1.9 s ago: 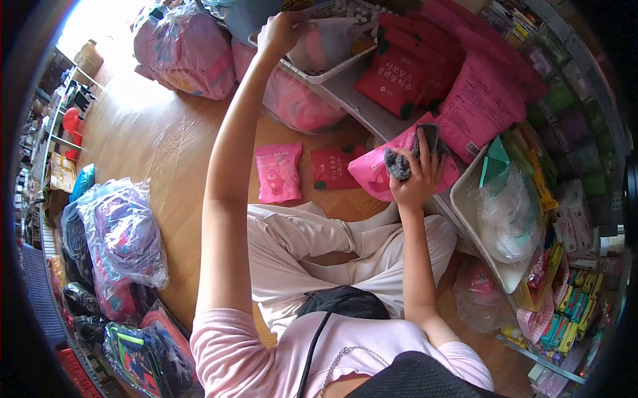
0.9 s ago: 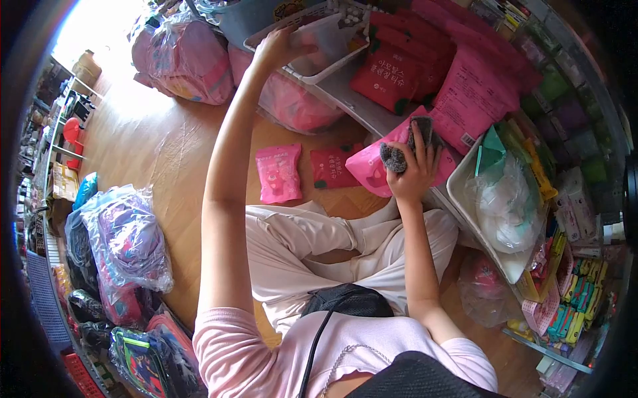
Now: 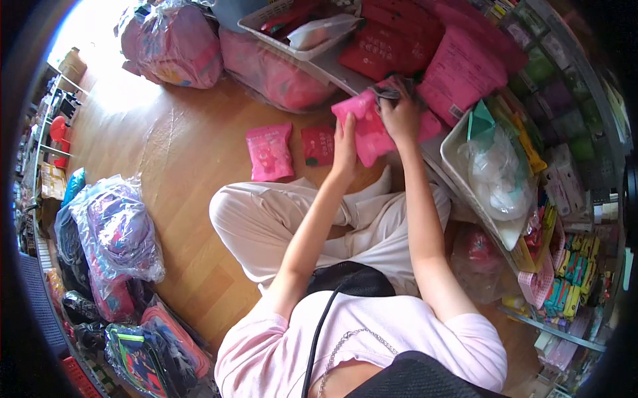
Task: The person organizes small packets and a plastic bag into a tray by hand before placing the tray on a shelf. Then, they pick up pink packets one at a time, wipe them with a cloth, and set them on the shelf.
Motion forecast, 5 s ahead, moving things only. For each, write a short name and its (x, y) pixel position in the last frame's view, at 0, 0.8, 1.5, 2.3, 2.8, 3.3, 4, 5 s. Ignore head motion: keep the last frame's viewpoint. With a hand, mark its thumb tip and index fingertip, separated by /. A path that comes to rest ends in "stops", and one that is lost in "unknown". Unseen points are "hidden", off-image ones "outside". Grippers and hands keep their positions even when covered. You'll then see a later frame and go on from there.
gray cloth: (392, 92) (368, 121) (394, 98) (372, 111) (358, 123) (350, 111) (363, 108) (348, 127)
pink packet: (379, 124) (375, 116) (365, 127) (362, 116) (367, 124) (358, 135) (362, 142) (382, 128)
left hand: (347, 116)/(353, 108) (339, 114)/(345, 109) (343, 129)/(341, 120) (343, 145)/(328, 126) (342, 131)/(346, 124) (343, 136)/(347, 129) (343, 142)/(354, 138) (355, 147)/(364, 144)
right hand: (380, 98)/(386, 84) (366, 126)/(366, 93) (386, 98)/(391, 81) (372, 118)/(366, 100) (358, 127)/(350, 102) (349, 114)/(340, 92) (359, 117)/(353, 94) (356, 130)/(339, 112)

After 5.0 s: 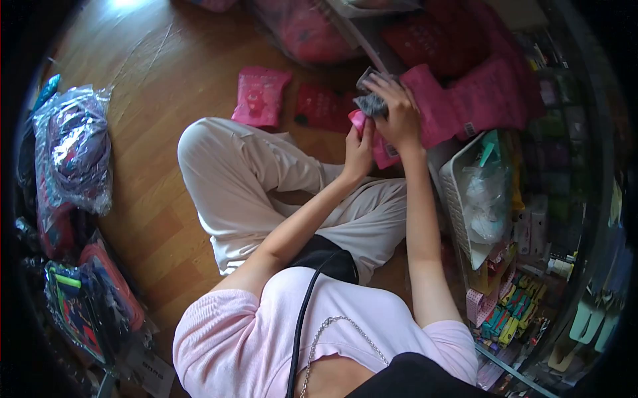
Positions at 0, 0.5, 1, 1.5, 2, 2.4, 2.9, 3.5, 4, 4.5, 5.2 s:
gray cloth: (372, 99) (389, 126) (388, 131) (409, 124) (420, 100) (420, 106) (420, 105) (420, 103) (427, 110) (396, 59) (374, 82)
pink packet: (407, 114) (413, 110) (414, 112) (404, 116) (368, 115) (257, 88) (237, 89) stops
red tissue packet: (323, 107) (323, 107) (323, 107) (323, 107) (323, 107) (323, 107) (335, 106) (362, 97) (433, 66) (406, 59) (402, 60)
left hand: (367, 121)/(374, 122) (374, 121)/(377, 120) (377, 117)/(377, 116) (371, 109)/(376, 112) (335, 107)/(341, 110) (234, 70)/(231, 76) (319, 123)/(331, 98) (316, 113)/(320, 98) (407, 57)/(393, 44) (373, 62)/(370, 57) (370, 78)/(369, 64)
right hand: (378, 105)/(370, 81) (385, 129)/(390, 103) (388, 131)/(396, 105) (399, 125)/(414, 104) (416, 102)/(421, 87) (420, 110)/(426, 90) (420, 109)/(426, 90) (420, 108)/(428, 92) (426, 114)/(435, 97) (398, 67)/(397, 43) (376, 89)/(373, 64)

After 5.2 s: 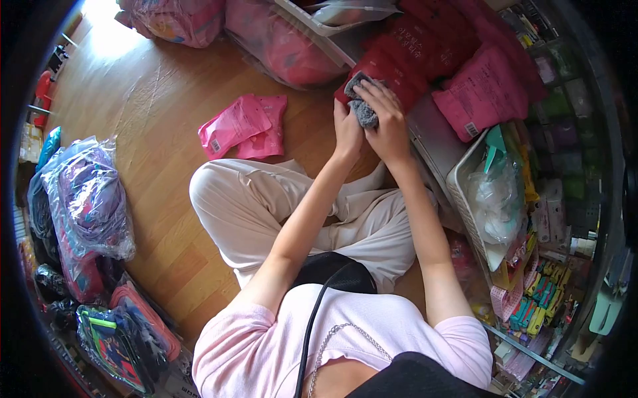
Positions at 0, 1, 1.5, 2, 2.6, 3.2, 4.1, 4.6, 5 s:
gray cloth: (363, 103) (406, 108) (405, 117) (405, 93) (401, 87) (398, 80) (407, 92) (430, 145) (403, 168)
red tissue packet: (384, 82) (384, 110) (371, 119) (363, 128) (365, 130) (376, 137) (396, 161) (403, 157) (394, 178)
left hand: (360, 98)/(356, 83) (366, 99)/(358, 88) (366, 102)/(358, 91) (365, 101)/(358, 93) (365, 103)/(360, 93) (365, 104)/(361, 94) (344, 113)/(336, 104) (377, 164)/(392, 162) (347, 172)/(357, 167)
right hand: (367, 110)/(358, 86) (403, 105)/(408, 88) (400, 115)/(404, 94) (398, 94)/(405, 75) (393, 93)/(399, 71) (394, 88)/(400, 66) (409, 96)/(411, 81) (445, 133)/(428, 113) (403, 132)/(396, 126)

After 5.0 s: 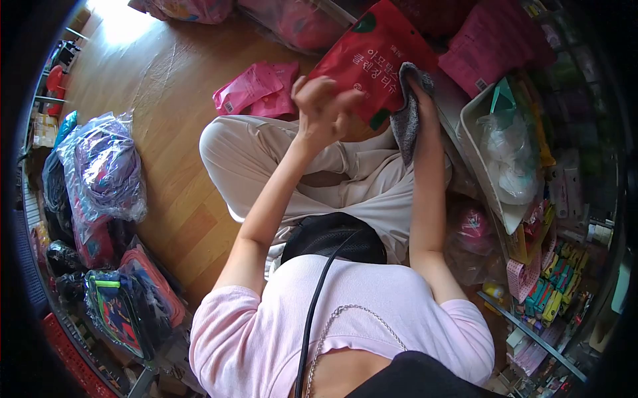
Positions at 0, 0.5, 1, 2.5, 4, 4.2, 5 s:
gray cloth: (408, 111) (387, 113) (380, 108) (311, 74) (442, 53) (419, 40) (431, 56)
red tissue packet: (373, 66) (378, 68) (376, 64) (407, 71) (422, 70) stops
left hand: (348, 108)/(357, 98) (375, 123)/(350, 96) (361, 112)/(330, 81) (312, 69)/(311, 58) (434, 62)/(440, 56) (418, 47)/(420, 39) (420, 64)/(436, 53)
right hand: (404, 74)/(398, 71) (395, 86)/(397, 77) (385, 97)/(394, 86) (424, 90)/(424, 88) (431, 83)/(428, 77) stops

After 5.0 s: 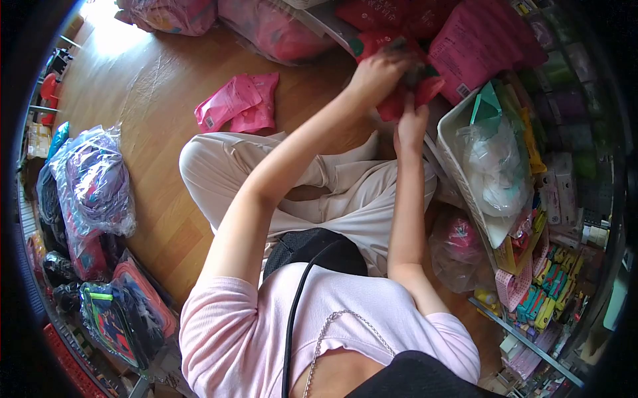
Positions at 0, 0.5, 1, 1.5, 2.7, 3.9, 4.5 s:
gray cloth: (407, 64) (394, 55) (407, 55) (411, 54) (202, 113) (204, 108) (226, 78)
red tissue packet: (399, 76) (398, 77) (399, 78) (398, 78) (277, 88) (247, 104) (247, 104)
red tissue packet: (376, 12) (376, 12) (376, 12) (376, 12) (376, 12) (376, 12) (394, 70)
left hand: (396, 73)/(412, 60) (388, 66)/(402, 53) (398, 63)/(412, 50) (401, 60)/(414, 50) (191, 113)/(195, 103) (192, 108)/(196, 104) (221, 80)/(225, 70)
right hand: (410, 91)/(405, 85) (406, 91)/(406, 84) (405, 92)/(403, 90) (405, 93)/(402, 92) (308, 96)/(311, 89) outside (430, 81)/(433, 85)

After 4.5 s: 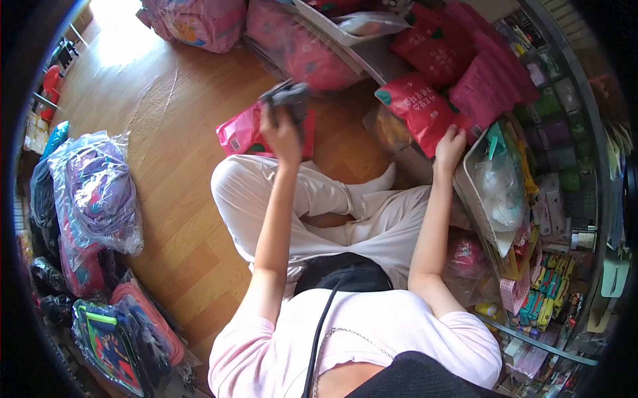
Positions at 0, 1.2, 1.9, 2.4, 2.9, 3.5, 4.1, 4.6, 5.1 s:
gray cloth: (287, 101) (434, 102) (417, 73) (410, 71) (407, 74) (411, 74) (396, 76) (386, 75) (299, 134)
red tissue packet: (423, 111) (418, 107) (422, 110) (421, 110) (420, 110) (424, 111) (423, 107) (426, 119) (386, 143)
left hand: (283, 103)/(286, 94) (429, 114)/(442, 100) (412, 82)/(409, 76) (408, 75)/(408, 72) (403, 80)/(406, 74) (405, 80)/(408, 74) (401, 89)/(403, 82) (377, 80)/(377, 72) (305, 145)/(307, 134)
right hand: (453, 123)/(452, 126) (439, 123)/(446, 115) (437, 122)/(440, 118) (440, 122)/(443, 118) (437, 123)/(439, 121) (441, 124)/(445, 118) (442, 123)/(445, 119) (448, 133)/(447, 126) (405, 131)/(399, 131)

